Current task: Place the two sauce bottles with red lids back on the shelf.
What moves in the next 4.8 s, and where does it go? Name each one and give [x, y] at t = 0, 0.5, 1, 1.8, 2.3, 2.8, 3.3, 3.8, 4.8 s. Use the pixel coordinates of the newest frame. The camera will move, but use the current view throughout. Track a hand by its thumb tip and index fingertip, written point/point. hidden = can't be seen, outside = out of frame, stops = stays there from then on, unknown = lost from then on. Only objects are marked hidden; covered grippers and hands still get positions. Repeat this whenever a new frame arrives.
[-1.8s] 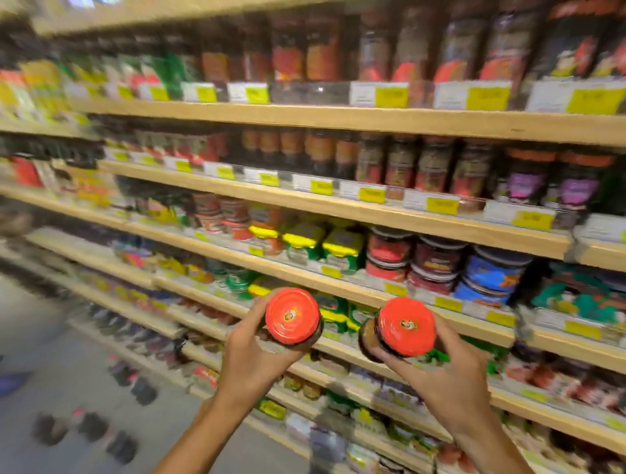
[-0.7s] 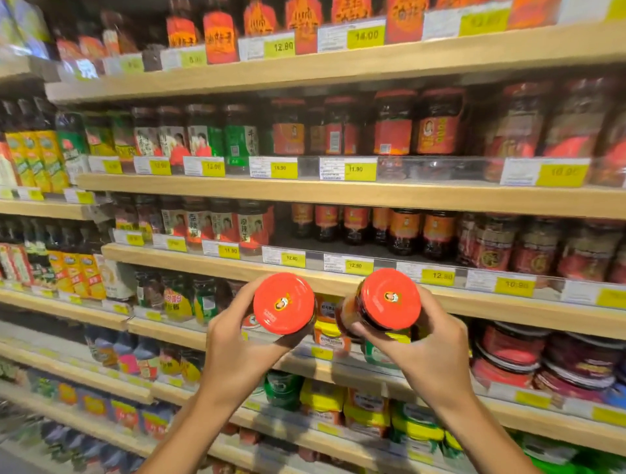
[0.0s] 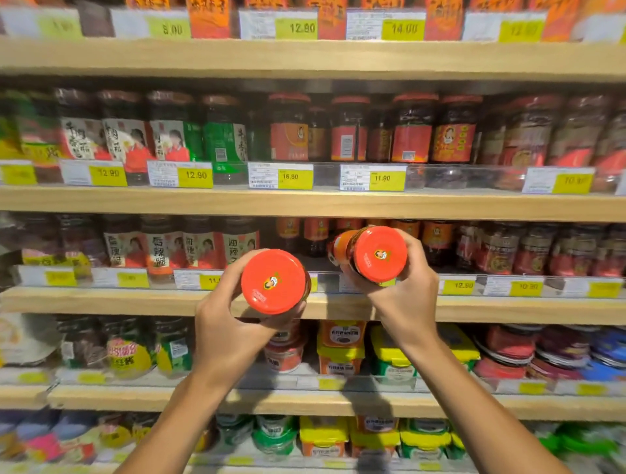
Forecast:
red-lidded sauce jar: [277, 283] [251, 277] [263, 262] [285, 251] [295, 245] [296, 243] [296, 244] [296, 244] hidden
red-lidded sauce jar: [370, 253] [351, 242] [345, 243] [346, 243] [346, 243] [346, 243] [346, 243] [346, 243] hidden
left hand: [302, 314]/[269, 257] [283, 306]/[246, 247] [289, 288]/[255, 237] [303, 264]/[272, 222] [314, 255]/[279, 225] [302, 231]/[283, 245] [303, 267]/[274, 243] [303, 354]/[300, 310] outside
right hand: [343, 272]/[381, 234] [326, 256]/[357, 242] [327, 237]/[357, 238] [359, 315]/[380, 266] [363, 319]/[381, 271] [361, 324]/[380, 278] [358, 326]/[377, 279] [372, 360]/[386, 310] outside

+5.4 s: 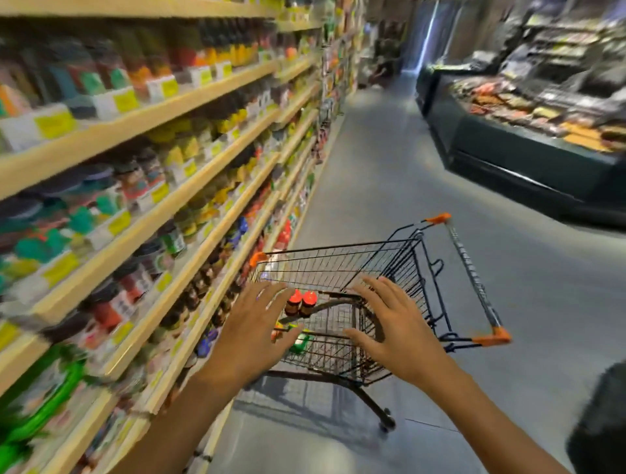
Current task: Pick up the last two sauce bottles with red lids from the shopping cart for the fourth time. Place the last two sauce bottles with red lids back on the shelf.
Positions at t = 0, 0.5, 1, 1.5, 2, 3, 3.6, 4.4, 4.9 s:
red-lidded sauce jar: [293, 302] [293, 302] [293, 302] [293, 302] [294, 302] [287, 223] [239, 201] outside hidden
red-lidded sauce jar: [308, 303] [308, 303] [308, 303] [308, 303] [311, 303] [323, 227] [288, 188] outside hidden
left hand: [303, 325]/[292, 293] [293, 279]/[290, 254] [299, 278]/[291, 269] [292, 307]/[282, 294] [297, 314]/[291, 299] [298, 230]/[282, 226] [253, 219]/[226, 192] outside unknown
right hand: [347, 328]/[355, 282] [326, 279]/[337, 255] [319, 278]/[326, 265] [308, 310]/[321, 297] [303, 313]/[312, 300] [315, 239]/[324, 224] [283, 212]/[288, 180] outside unknown

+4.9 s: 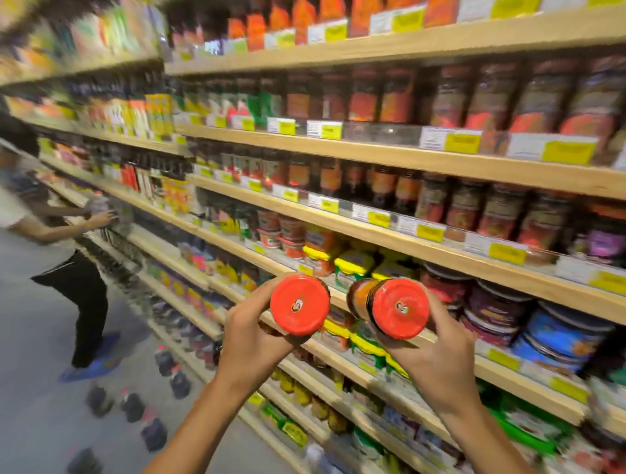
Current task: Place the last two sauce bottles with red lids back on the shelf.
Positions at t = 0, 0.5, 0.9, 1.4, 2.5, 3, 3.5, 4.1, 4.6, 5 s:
red-lidded sauce jar: [300, 305] [225, 242] [275, 214] [309, 192] [307, 186] [316, 182] [328, 172] [338, 177] [349, 181] [341, 180]
red-lidded sauce jar: [390, 306] [294, 248] [338, 218] [364, 191] [378, 189] stops
left hand: [321, 332]/[302, 279] [240, 266]/[231, 226] [288, 236]/[281, 199] [316, 212]/[314, 176] [309, 201]/[315, 176] [322, 199]/[320, 170] [337, 188]/[334, 164] [347, 193]/[328, 171] [355, 184]/[339, 187] [328, 197]/[327, 167]
right hand: [368, 341]/[395, 286] [274, 268]/[303, 232] [316, 231]/[348, 205] [347, 200]/[376, 179] [366, 176]/[389, 199] [358, 214]/[390, 189] [362, 225]/[387, 201] [362, 227]/[384, 205] [362, 227]/[383, 206] [355, 226]/[377, 204]

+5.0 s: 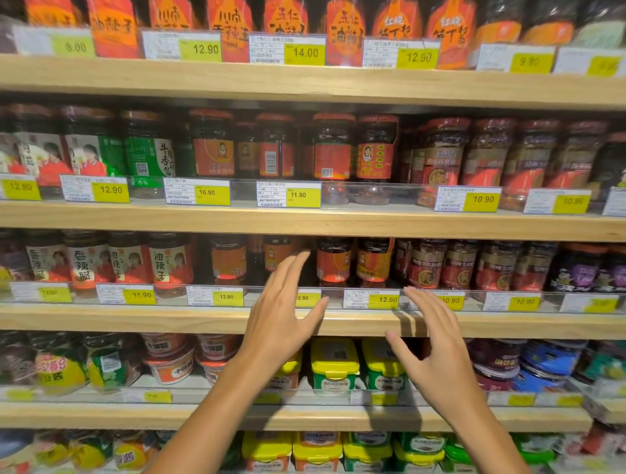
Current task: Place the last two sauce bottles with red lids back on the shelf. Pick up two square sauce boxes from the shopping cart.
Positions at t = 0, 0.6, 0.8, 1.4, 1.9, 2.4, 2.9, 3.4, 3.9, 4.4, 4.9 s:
left hand: [327, 295]/[308, 249] [332, 396]/[339, 353] [398, 442]/[407, 394] outside outside outside outside outside outside outside outside
right hand: [389, 330]/[403, 289] [409, 402]/[423, 352] [468, 459]/[487, 403] outside outside outside outside outside outside outside outside

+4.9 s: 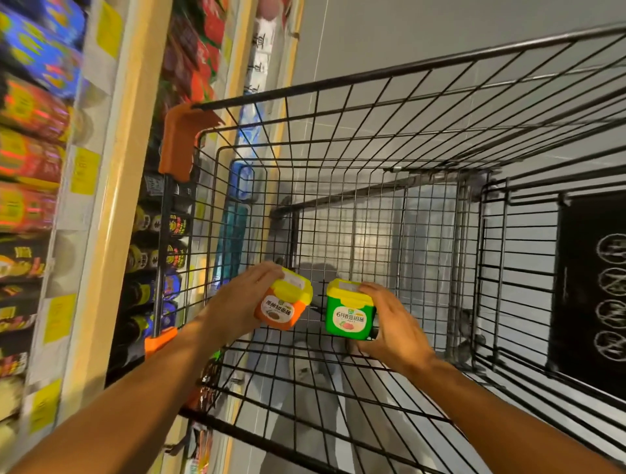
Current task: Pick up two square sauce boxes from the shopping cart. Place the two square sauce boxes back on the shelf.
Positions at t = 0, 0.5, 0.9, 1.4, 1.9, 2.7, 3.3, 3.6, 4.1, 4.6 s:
orange square sauce box with yellow lid: [285, 300] [302, 303] hidden hidden hidden hidden hidden hidden hidden hidden
green square sauce box with yellow lid: [350, 310] [413, 311] hidden hidden hidden hidden hidden hidden hidden hidden
left hand: [270, 319]/[282, 270] [293, 348]/[291, 262] unknown
right hand: [356, 340]/[361, 283] [416, 360]/[431, 277] unknown

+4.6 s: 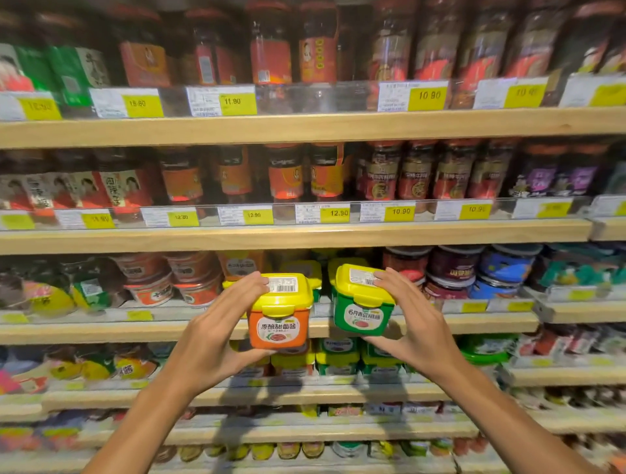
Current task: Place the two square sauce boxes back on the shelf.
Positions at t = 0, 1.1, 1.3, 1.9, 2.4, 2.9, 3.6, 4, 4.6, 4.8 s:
orange square sauce box with yellow lid: [280, 312] [286, 335] [289, 335] [297, 328] [298, 324] [297, 321] [301, 300] [299, 278] [297, 266] [297, 266]
green square sauce box with yellow lid: [363, 301] [347, 286] [345, 279] [346, 265] [351, 260] stops
left hand: [277, 351]/[267, 283] [282, 367]/[274, 303] [284, 368]/[278, 304] [293, 359]/[288, 298] [293, 356]/[286, 295] [295, 349]/[284, 290] [298, 326]/[288, 277] [297, 301]/[277, 257] [293, 280]/[268, 249] [291, 296]/[268, 264]
right hand: [363, 333]/[375, 280] [352, 315]/[358, 265] [350, 304]/[356, 257] [345, 281]/[364, 261] [353, 273]/[365, 253] [312, 338]/[323, 292] [306, 314]/[324, 273] [304, 290]/[324, 253] [304, 274]/[313, 269] [304, 295]/[323, 263]

